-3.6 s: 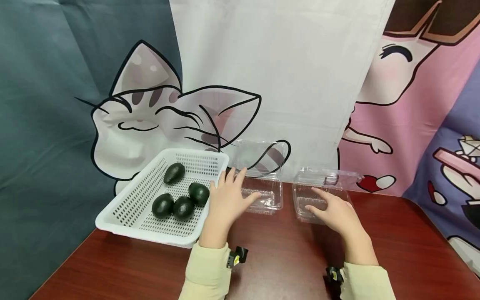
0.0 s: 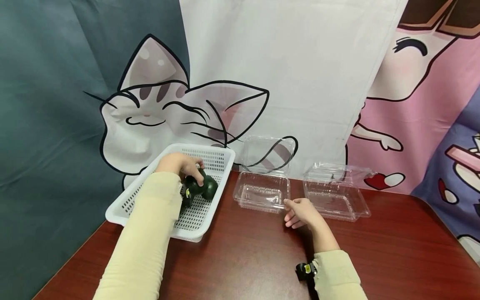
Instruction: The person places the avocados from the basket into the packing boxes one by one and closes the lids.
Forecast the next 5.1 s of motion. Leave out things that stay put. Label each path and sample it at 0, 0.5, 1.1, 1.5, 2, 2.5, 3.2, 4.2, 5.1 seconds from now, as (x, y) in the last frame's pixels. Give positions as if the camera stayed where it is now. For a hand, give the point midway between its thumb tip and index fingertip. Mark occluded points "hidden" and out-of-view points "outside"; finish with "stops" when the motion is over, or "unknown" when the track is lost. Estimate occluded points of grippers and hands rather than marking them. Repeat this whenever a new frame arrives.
dark green avocado: (194, 183) (202, 174) (213, 169) (224, 166) (237, 166) (244, 167) (253, 170) (250, 174) (253, 177)
left hand: (201, 178) (209, 171) (219, 167) (228, 163) (243, 162) (250, 163) (258, 167) (251, 175) (255, 177)

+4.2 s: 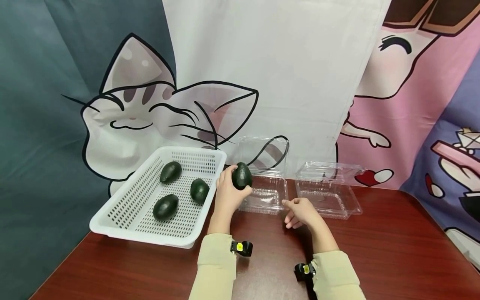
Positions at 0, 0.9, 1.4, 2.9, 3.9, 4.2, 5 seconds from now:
dark green avocado: (241, 176) (245, 178) (247, 181) (249, 191) (253, 193) stops
left hand: (243, 177) (246, 178) (248, 182) (250, 190) (255, 191) stops

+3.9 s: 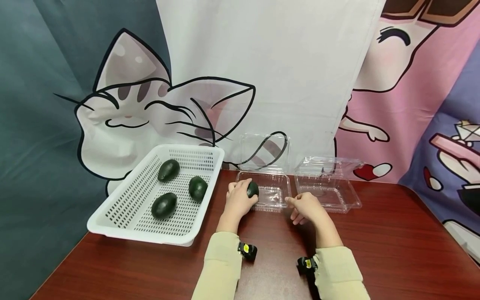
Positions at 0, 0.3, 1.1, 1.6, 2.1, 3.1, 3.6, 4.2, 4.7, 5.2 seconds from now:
dark green avocado: (163, 205) (163, 205) (163, 205) (163, 205) (163, 205) (171, 202) (171, 204) (171, 203) (172, 193) (173, 182)
left hand: (254, 188) (254, 188) (254, 188) (254, 188) (258, 123) (167, 190) (166, 197) (166, 197) (170, 188) (175, 182)

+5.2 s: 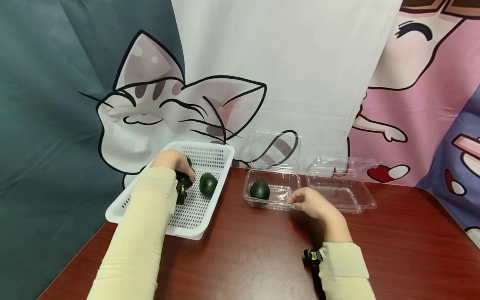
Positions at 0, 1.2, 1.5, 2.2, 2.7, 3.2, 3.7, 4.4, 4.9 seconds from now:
dark green avocado: (185, 178) (200, 164) (209, 161) (226, 158) (243, 156) (257, 158) (260, 159) (267, 160) (274, 164)
left hand: (186, 178) (207, 162) (216, 157) (235, 154) (251, 153) (264, 154) (269, 155) (274, 155) (282, 160)

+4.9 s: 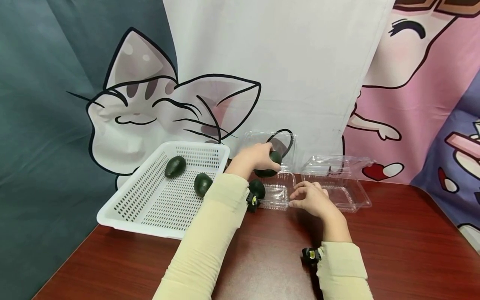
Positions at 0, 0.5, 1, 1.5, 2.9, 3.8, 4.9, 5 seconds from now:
dark green avocado: (269, 164) (271, 170) (274, 175) (277, 179) (279, 189) (278, 189) stops
left hand: (277, 160) (280, 166) (282, 170) (283, 174) (284, 189) (284, 188) (274, 161) (264, 150)

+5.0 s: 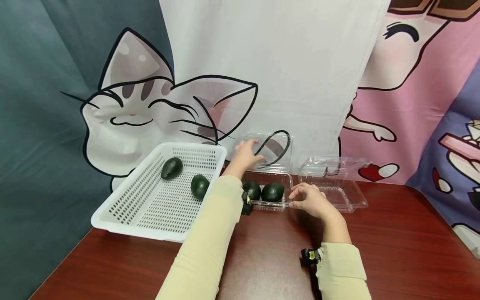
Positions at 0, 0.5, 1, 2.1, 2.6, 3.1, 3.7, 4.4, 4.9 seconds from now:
left hand: (261, 151) (244, 141) (250, 138) (250, 173) (246, 182) (240, 184) (240, 185) (254, 186) (255, 196)
right hand: (290, 203) (290, 203) (291, 200) (306, 192) (297, 202) (290, 204) (288, 206) (290, 199) (269, 193)

